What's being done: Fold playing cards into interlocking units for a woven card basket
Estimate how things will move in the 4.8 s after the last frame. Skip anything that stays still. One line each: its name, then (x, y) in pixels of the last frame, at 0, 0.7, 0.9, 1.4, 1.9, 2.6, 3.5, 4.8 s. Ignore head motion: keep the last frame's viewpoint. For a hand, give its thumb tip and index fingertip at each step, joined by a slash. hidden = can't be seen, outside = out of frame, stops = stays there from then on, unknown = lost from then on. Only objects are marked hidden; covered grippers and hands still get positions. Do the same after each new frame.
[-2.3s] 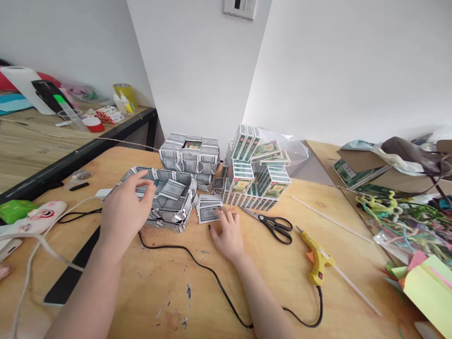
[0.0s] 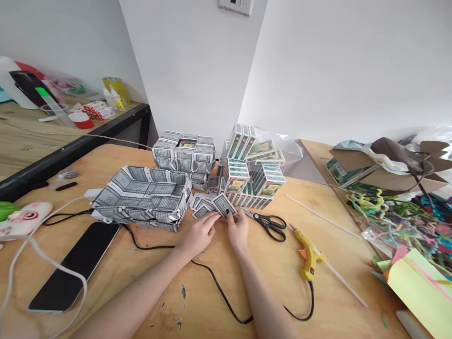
red hearts playing card: (224, 205) (213, 210) (216, 212) (220, 215) (222, 215) (218, 217) (216, 218) (220, 215)
red hearts playing card: (203, 211) (203, 210) (205, 213) (210, 208) (210, 209) (209, 215) (210, 215) (215, 214)
left hand: (210, 226)/(222, 214) (206, 215)/(204, 205) (209, 218)/(205, 205) (213, 215)/(210, 203) (213, 215)/(211, 207) (208, 210)/(210, 212) (209, 211)/(210, 216) (213, 214)/(217, 212)
right hand: (229, 212)/(228, 209) (212, 221)/(210, 221) (215, 219)/(221, 216) (222, 213)/(220, 216) (225, 212)/(225, 209) (223, 214)/(219, 213) (220, 216)/(219, 215) (225, 213)/(224, 213)

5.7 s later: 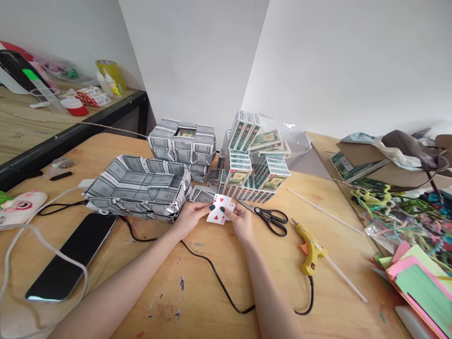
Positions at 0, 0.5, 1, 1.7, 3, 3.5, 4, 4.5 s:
left hand: (213, 208)/(217, 204) (214, 208)/(215, 210) (215, 208)/(208, 215) (208, 207)/(203, 219) stops
right hand: (224, 209)/(224, 208) (224, 209)/(223, 209) (223, 210)/(223, 209) (218, 216)/(221, 215) (219, 210)/(220, 211) (219, 211)/(220, 211) (220, 210)/(222, 210) (224, 209)/(221, 204)

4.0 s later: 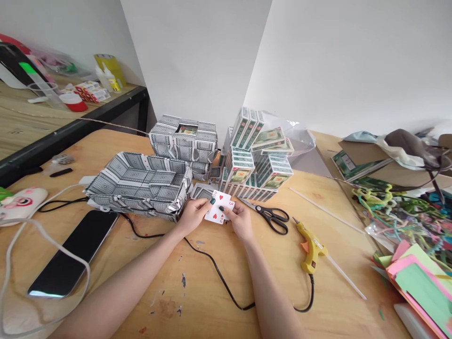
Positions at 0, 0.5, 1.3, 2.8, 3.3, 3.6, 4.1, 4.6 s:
left hand: (212, 203)/(206, 213) (212, 204)/(206, 214) (216, 211)/(212, 221) (212, 207)/(208, 218) (212, 207)/(206, 217) stops

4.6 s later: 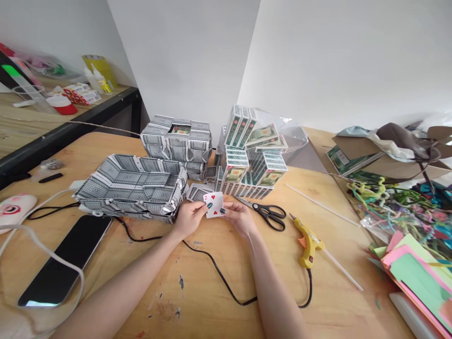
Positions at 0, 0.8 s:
red hearts playing card: (215, 204) (210, 213)
left hand: (208, 207)/(200, 218) (218, 211)/(219, 208)
right hand: (224, 212)/(222, 207) (212, 216)/(215, 216)

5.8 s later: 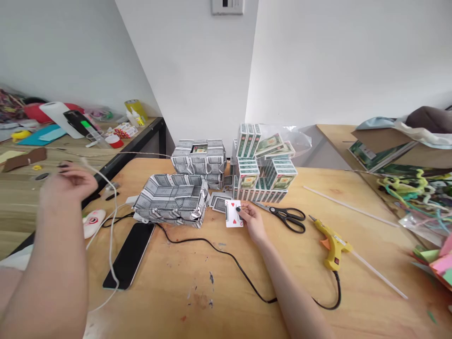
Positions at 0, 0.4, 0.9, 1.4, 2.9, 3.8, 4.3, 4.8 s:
right hand: (238, 211)/(239, 208) (240, 210)/(242, 206) (242, 208)/(243, 206) (243, 208)/(244, 207) (244, 211)/(244, 210) (241, 207)/(236, 212) (236, 212)/(232, 219) (235, 214)/(231, 219)

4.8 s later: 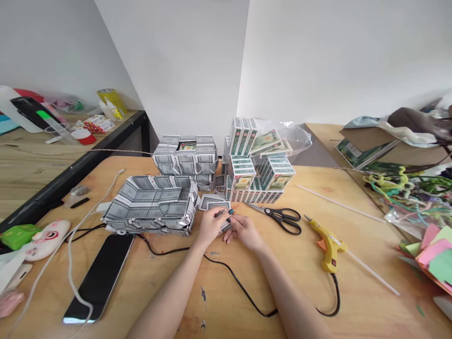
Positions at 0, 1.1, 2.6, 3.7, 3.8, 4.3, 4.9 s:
red hearts playing card: (225, 223) (228, 223) (231, 212) (229, 214) (229, 215) (228, 217) (227, 219)
red hearts playing card: (225, 223) (227, 223) (230, 212) (229, 214) (229, 216) (227, 217) (226, 219)
left hand: (229, 213)/(231, 214) (232, 211)/(226, 220) (223, 205)/(227, 204) (222, 210)/(226, 208) (222, 211)/(226, 209) (221, 212)/(226, 213) (221, 213)/(226, 214)
right hand: (229, 219)/(224, 224) (231, 223)/(226, 225) (238, 209)/(232, 207) (235, 211)/(235, 211) (236, 212)/(236, 212) (235, 215)/(237, 214) (234, 215)/(236, 217)

